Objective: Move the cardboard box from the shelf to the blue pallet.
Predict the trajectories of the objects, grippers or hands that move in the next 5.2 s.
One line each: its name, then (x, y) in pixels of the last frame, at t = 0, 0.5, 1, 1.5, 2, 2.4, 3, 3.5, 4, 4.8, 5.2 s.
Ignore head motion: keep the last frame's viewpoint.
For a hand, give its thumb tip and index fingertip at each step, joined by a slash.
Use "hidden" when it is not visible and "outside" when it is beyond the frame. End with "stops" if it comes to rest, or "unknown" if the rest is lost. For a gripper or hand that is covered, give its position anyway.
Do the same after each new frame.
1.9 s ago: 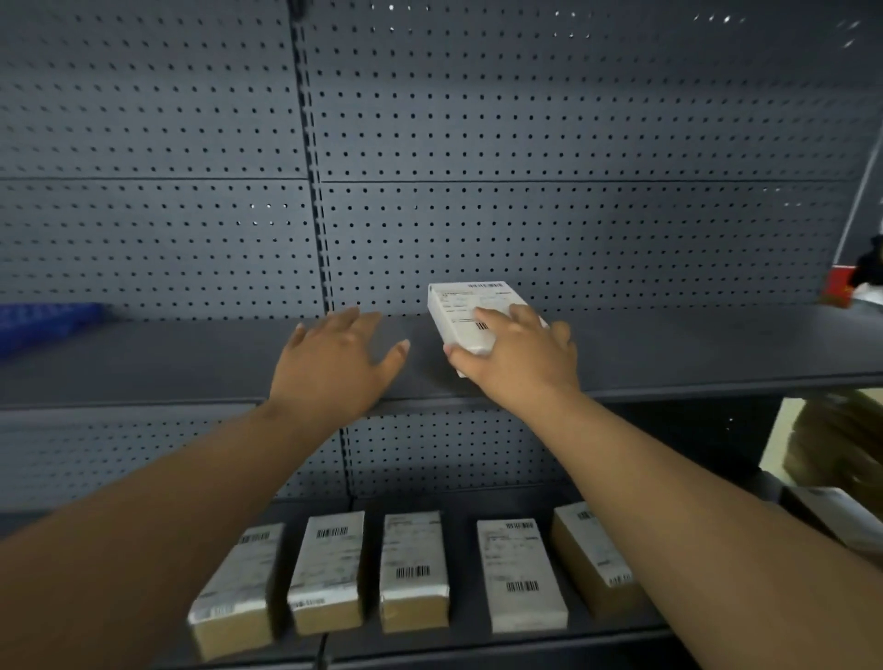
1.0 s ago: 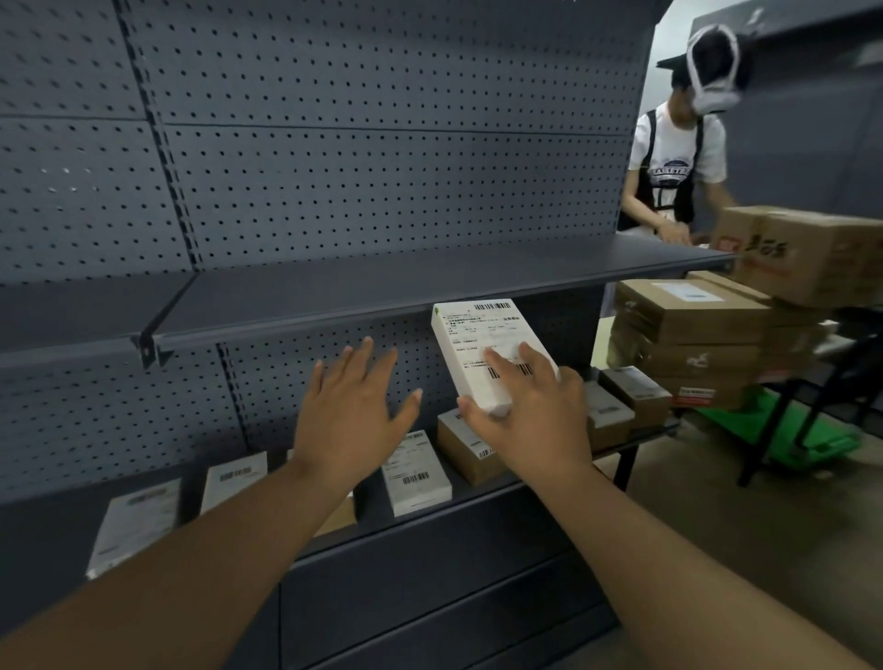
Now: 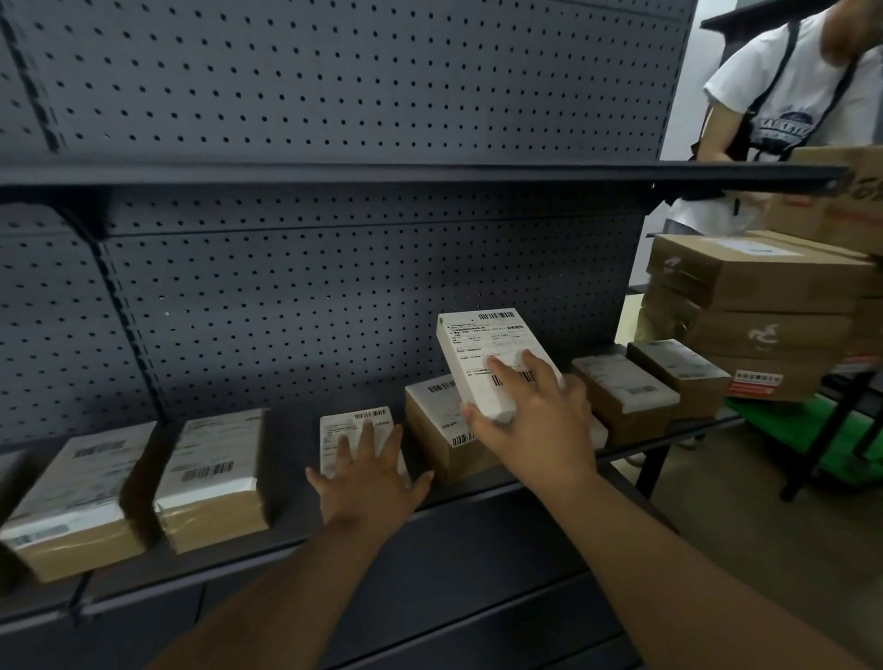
flat white labeled box: (497, 361) (481, 345) (280, 301) hidden hidden hidden hidden hidden hidden hidden hidden
flat white labeled box: (360, 449) (355, 438) (42, 385) hidden hidden hidden hidden hidden hidden hidden hidden
left hand: (432, 466)/(396, 415) (408, 451)/(387, 399) (154, 393)/(111, 328) unknown
right hand: (464, 407)/(491, 354) (454, 389)/(476, 338) (237, 357)/(269, 288) unknown

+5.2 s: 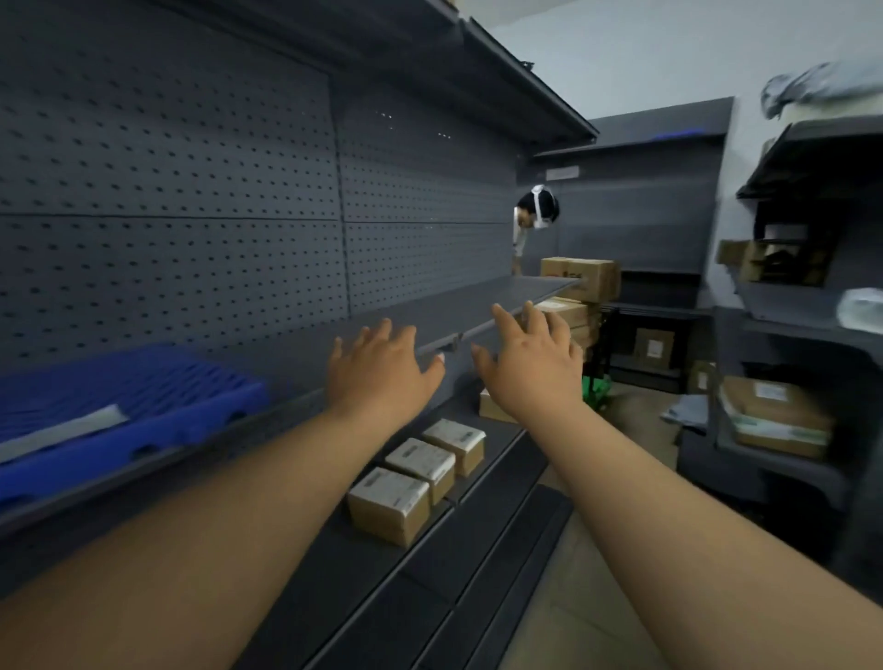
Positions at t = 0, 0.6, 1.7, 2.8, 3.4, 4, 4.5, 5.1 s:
white box with barcode: hidden hidden (541, 369) (541, 369) (528, 364) (513, 347) (496, 412) (510, 579)
brown cardboard box with label: hidden (541, 370) (541, 370) (541, 370) (544, 357) (538, 338) (528, 376) (540, 419)
left hand: (443, 349)/(409, 313) (564, 358)/(544, 336) (548, 332)/(529, 325) (541, 381)/(524, 377) (543, 373)/(524, 365) (534, 349)/(511, 341) (530, 392)/(503, 388) (570, 465)/(537, 469)
right hand: (474, 338)/(498, 296) (586, 349)/(600, 324) (558, 317)/(555, 303) (549, 360)/(535, 360) (544, 358)/(535, 353) (537, 340)/(522, 331) (529, 378)/(501, 368) (553, 423)/(497, 407)

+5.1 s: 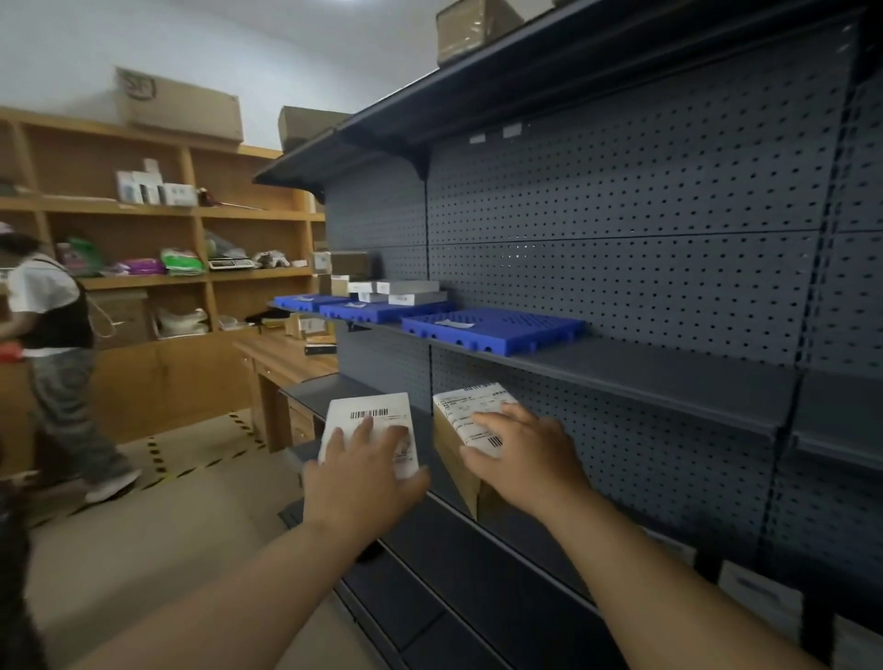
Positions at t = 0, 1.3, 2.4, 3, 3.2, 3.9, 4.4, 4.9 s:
white box with barcode: (368, 435) (383, 255) (404, 274) (411, 276) stops
brown cardboard box with label: (481, 445) (451, 280) (473, 301) stops
left hand: (428, 462)/(408, 424) (407, 257)/(403, 249) (424, 264)/(426, 261) (449, 266)/(460, 255) (482, 275)/(500, 261) (805, 465)/(851, 426) outside outside
right hand: (460, 440)/(470, 403) (436, 268)/(451, 258) (458, 285)/(479, 288) (476, 281)/(507, 269) (506, 290)/(541, 273) outside outside unknown

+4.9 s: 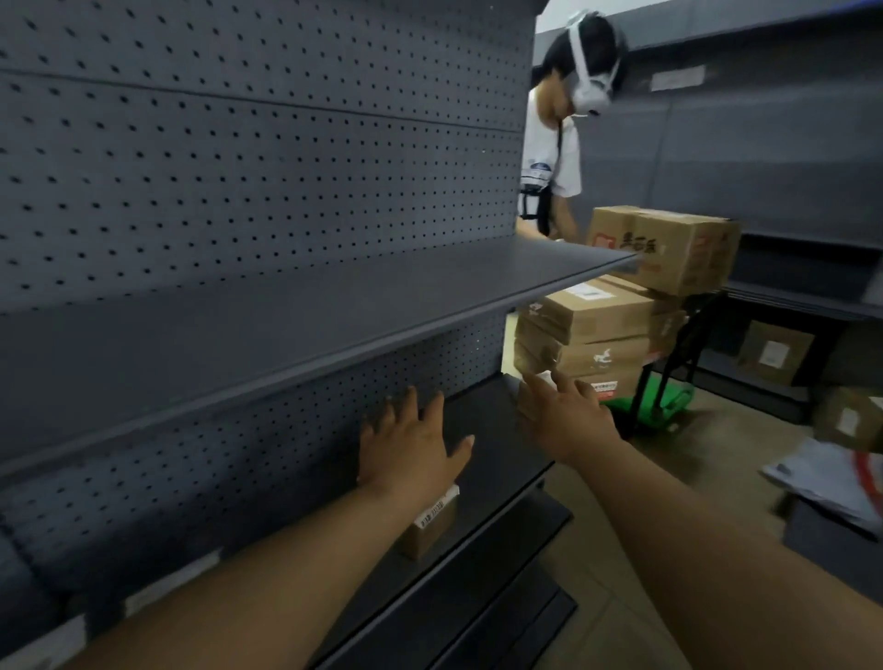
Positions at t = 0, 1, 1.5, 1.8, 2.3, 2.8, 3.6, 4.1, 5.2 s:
brown cardboard box with label: (429, 519) (429, 519) (429, 519) (429, 519) (414, 469) (403, 485) hidden hidden hidden
brown cardboard box with label: (545, 394) (545, 394) (545, 394) (545, 394) (534, 403) (492, 421) outside hidden hidden
left hand: (471, 430)/(438, 380) (468, 469)/(420, 449) (458, 462)/(411, 443) (454, 461)/(414, 441) (454, 457)/(420, 430) (451, 464)/(412, 434) unknown
right hand: (514, 416)/(525, 364) (534, 411)/(535, 381) (511, 420)/(515, 394) (500, 422)/(504, 402) (518, 405)/(523, 379) (478, 432)/(468, 395) outside unknown

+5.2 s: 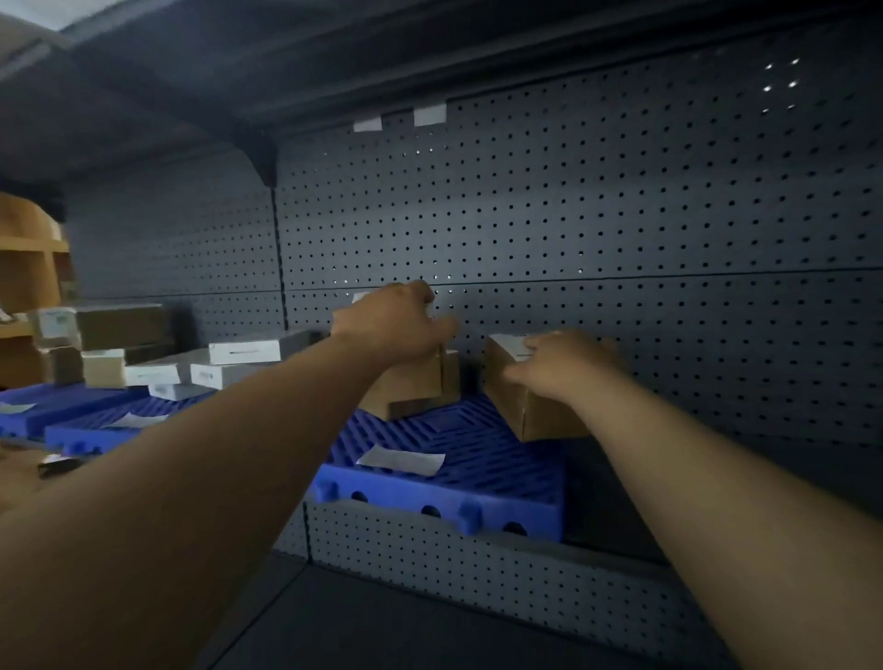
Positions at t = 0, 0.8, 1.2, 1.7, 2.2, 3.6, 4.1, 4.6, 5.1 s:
brown cardboard box with label: (400, 348) (407, 334) (397, 324) stops
brown cardboard box with label: (541, 387) (513, 394) (520, 392) stops
brown cardboard box with label: outside outside outside outside outside outside outside outside (320, 563)
brown cardboard box with label: outside outside outside outside outside outside outside outside (568, 607)
left hand: (455, 321)/(431, 294) (444, 289)/(425, 278) (458, 301)/(450, 280) (769, 441)/(698, 364) unknown
right hand: (497, 374)/(523, 349) (479, 379)/(517, 366) (491, 381)/(527, 335) outside unknown

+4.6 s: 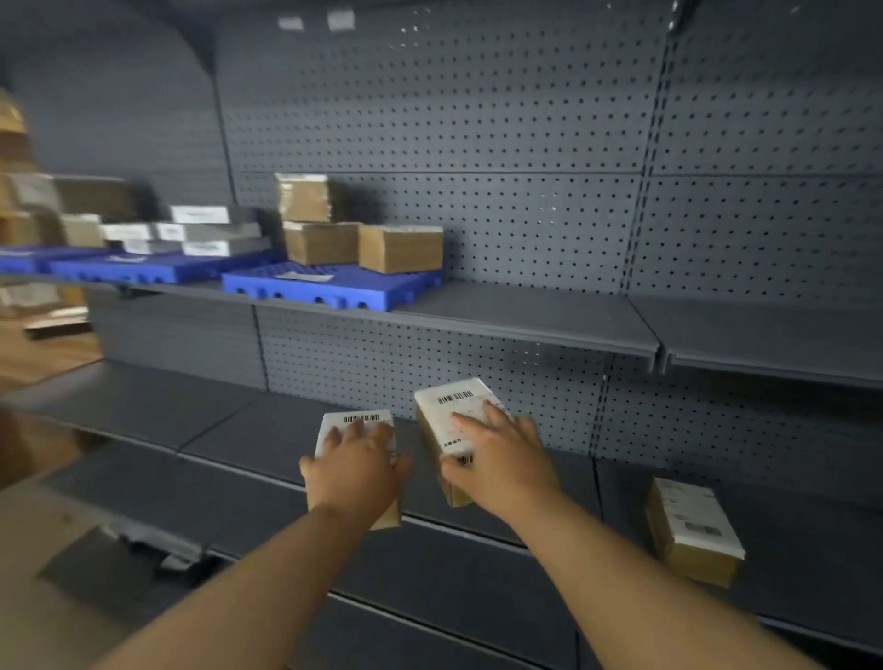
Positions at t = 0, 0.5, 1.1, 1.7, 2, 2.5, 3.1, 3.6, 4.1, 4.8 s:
brown cardboard box with label: (357, 463) (209, 309) (228, 171) (298, 142) (315, 154) (325, 156) (340, 154) stops
brown cardboard box with label: (462, 435) (319, 274) (351, 216) (388, 200) (398, 206) (391, 204) (410, 202) stops
left hand: (405, 449)/(389, 427) (237, 271)/(236, 253) (245, 130)/(249, 120) (309, 104)/(320, 104) (323, 118)/(334, 126) (322, 113)/(335, 118) (352, 154)/(362, 131) (520, 315)/(529, 264) (613, 448)/(611, 399) (617, 475)/(610, 436)
right hand: (440, 451)/(450, 402) (294, 270)/(322, 230) (325, 206)/(350, 181) (368, 181)/(388, 168) (376, 181)/(394, 173) (367, 178)/(396, 157) (386, 206)/(413, 167) (573, 366)/(628, 312) (656, 482)/(699, 440) (659, 527)/(685, 499)

